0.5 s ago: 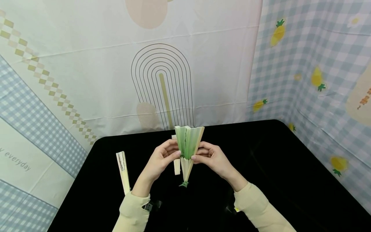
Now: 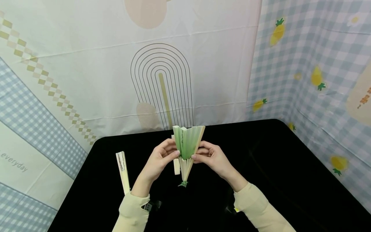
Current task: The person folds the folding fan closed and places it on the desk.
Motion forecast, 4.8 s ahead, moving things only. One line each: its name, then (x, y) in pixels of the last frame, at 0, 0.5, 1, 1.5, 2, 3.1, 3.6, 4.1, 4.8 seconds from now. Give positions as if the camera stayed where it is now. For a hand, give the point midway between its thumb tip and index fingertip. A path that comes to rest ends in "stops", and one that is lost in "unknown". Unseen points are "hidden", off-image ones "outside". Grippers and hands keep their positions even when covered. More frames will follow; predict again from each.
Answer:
green bamboo folding fan: (187, 157) (185, 157) (185, 156) (184, 157) (186, 158) (194, 156) (203, 150) (220, 144) (222, 150)
left hand: (181, 148) (182, 148) (182, 147) (181, 146) (184, 147) (193, 145) (203, 139) (219, 135) (221, 141)
right hand: (193, 152) (192, 154) (190, 152) (190, 151) (190, 150) (198, 149) (208, 142) (223, 137) (226, 142)

